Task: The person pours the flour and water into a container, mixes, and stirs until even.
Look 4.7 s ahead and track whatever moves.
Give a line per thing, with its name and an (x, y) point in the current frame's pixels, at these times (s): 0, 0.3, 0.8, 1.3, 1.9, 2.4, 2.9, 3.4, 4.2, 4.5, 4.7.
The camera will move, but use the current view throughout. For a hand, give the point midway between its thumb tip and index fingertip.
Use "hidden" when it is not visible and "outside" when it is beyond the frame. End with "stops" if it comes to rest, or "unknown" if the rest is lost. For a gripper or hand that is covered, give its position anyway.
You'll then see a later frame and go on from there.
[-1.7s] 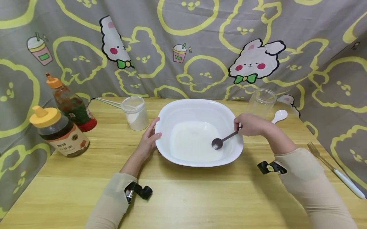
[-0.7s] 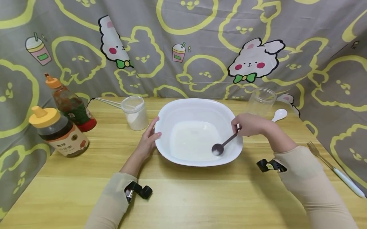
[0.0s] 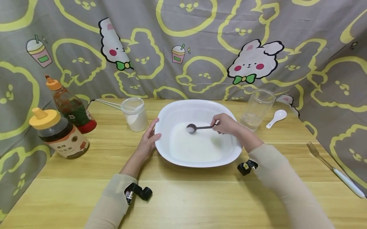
dark brown long-handled spoon: (201, 128) (192, 140) (223, 141) (208, 124) (198, 144) (221, 130) (195, 129) (209, 146) (195, 128) (191, 141) (202, 146)
right hand: (214, 129) (207, 138) (236, 135) (220, 125) (213, 139) (234, 127) (208, 130) (224, 140) (208, 129) (206, 139) (217, 141)

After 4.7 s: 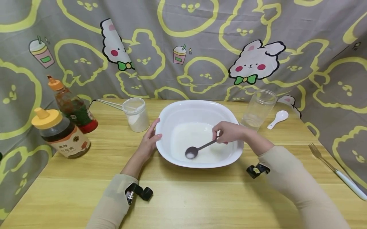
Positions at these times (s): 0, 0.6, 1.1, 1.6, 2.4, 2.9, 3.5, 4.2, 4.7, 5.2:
dark brown long-handled spoon: (202, 147) (220, 128) (196, 127) (195, 151) (212, 126) (199, 131) (221, 125) (208, 131) (213, 123) (199, 128)
right hand: (218, 142) (234, 126) (207, 128) (209, 146) (225, 125) (213, 130) (233, 125) (221, 130) (224, 123) (212, 128)

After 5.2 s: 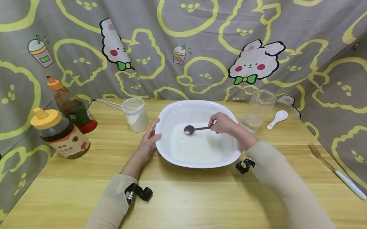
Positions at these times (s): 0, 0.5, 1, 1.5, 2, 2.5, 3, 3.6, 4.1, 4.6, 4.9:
dark brown long-handled spoon: (199, 128) (221, 126) (215, 146) (193, 128) (223, 130) (205, 149) (192, 130) (223, 134) (199, 150) (186, 133) (199, 125)
right hand: (212, 128) (234, 126) (228, 139) (205, 129) (234, 129) (220, 142) (205, 131) (235, 132) (213, 145) (199, 132) (209, 127)

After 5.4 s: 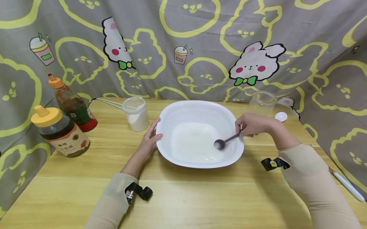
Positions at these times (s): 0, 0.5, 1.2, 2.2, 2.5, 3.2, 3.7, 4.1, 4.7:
dark brown long-handled spoon: (228, 140) (192, 145) (214, 133) (212, 135) (210, 147) (212, 146) (209, 141) (198, 150) (204, 125)
right hand: (240, 136) (206, 142) (227, 133) (225, 135) (225, 143) (226, 142) (224, 139) (212, 145) (215, 128)

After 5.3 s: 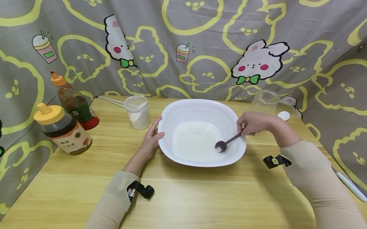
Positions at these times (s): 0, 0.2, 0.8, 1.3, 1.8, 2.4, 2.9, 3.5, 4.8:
dark brown long-handled spoon: (229, 141) (217, 149) (196, 129) (223, 131) (205, 149) (204, 131) (223, 145) (197, 131) (197, 130)
right hand: (242, 136) (229, 141) (209, 130) (236, 130) (219, 143) (217, 132) (236, 139) (210, 134) (209, 132)

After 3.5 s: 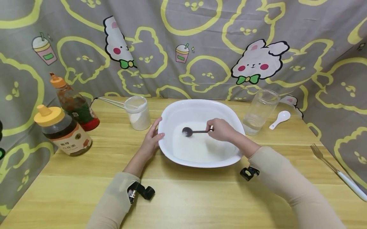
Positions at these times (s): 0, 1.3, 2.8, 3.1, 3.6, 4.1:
dark brown long-handled spoon: (197, 132) (197, 130) (192, 130) (207, 124) (225, 142) (191, 140)
right hand: (210, 134) (209, 132) (204, 130) (217, 126) (237, 136) (205, 137)

